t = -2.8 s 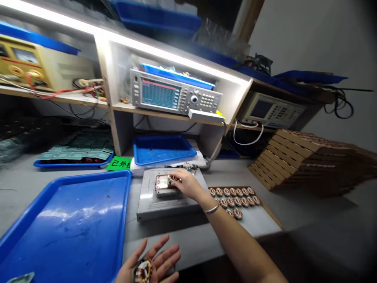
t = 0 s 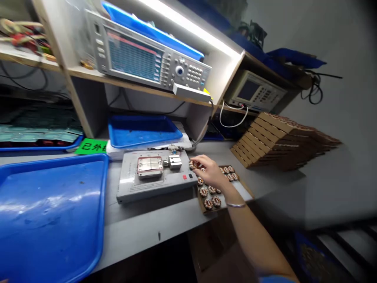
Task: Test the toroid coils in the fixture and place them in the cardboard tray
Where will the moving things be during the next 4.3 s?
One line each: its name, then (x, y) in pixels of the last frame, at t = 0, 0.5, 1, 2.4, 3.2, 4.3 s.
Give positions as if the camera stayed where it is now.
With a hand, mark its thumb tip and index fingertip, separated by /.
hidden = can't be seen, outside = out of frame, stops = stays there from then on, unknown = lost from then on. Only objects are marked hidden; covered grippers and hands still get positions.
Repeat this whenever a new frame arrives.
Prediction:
copper toroid coil: (193, 164) (226, 201) stops
copper toroid coil: hidden hidden (147, 220) (170, 160) (231, 186) (227, 186)
right hand: (195, 171)/(190, 162) (229, 203)/(221, 197) (188, 218)/(180, 197) (170, 164)/(167, 157) (230, 191)/(223, 183) (224, 190)/(217, 183)

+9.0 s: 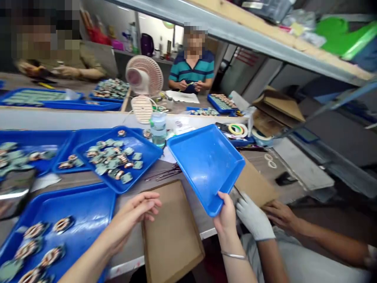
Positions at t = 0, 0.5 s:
empty blue plastic tray: (206, 164) (220, 152)
left hand: (155, 199)/(159, 196) (187, 192)/(191, 192)
right hand: (217, 191)/(217, 189) (228, 174)/(227, 172)

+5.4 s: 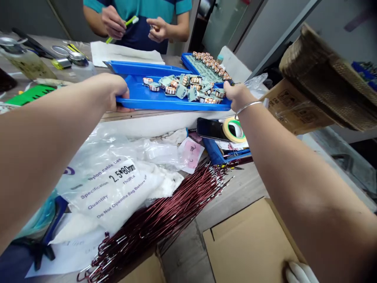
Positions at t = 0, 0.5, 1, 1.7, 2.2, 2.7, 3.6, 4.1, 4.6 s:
blue tray of coils: hidden (182, 91) (199, 199) hidden hidden hidden hidden hidden hidden

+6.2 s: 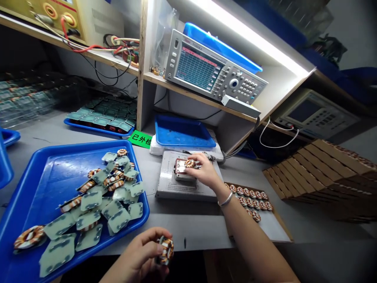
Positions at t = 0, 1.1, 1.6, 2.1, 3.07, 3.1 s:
copper toroid coil: (191, 164) (190, 164) (277, 194) (269, 216) hidden hidden
copper toroid coil: (166, 249) hidden hidden hidden (206, 225) (207, 224)
right hand: (188, 169)/(187, 159) (188, 168)/(184, 161) (269, 195)/(266, 186) (269, 220)/(263, 210) (256, 216)/(252, 201) (251, 220)/(247, 202)

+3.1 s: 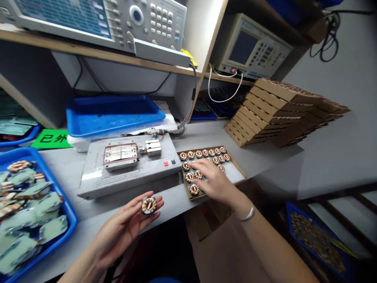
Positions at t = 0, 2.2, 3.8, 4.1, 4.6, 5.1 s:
copper toroid coil: (149, 205) (81, 191) (119, 152) (205, 142) (234, 163) hidden
left hand: (144, 203)/(152, 194) (73, 197)/(83, 179) (30, 193)/(31, 181) unknown
right hand: (194, 182)/(188, 166) (203, 168)/(200, 154) (121, 152)/(112, 145) (204, 145)/(202, 133) (234, 164)/(229, 159) (192, 159)/(188, 147)

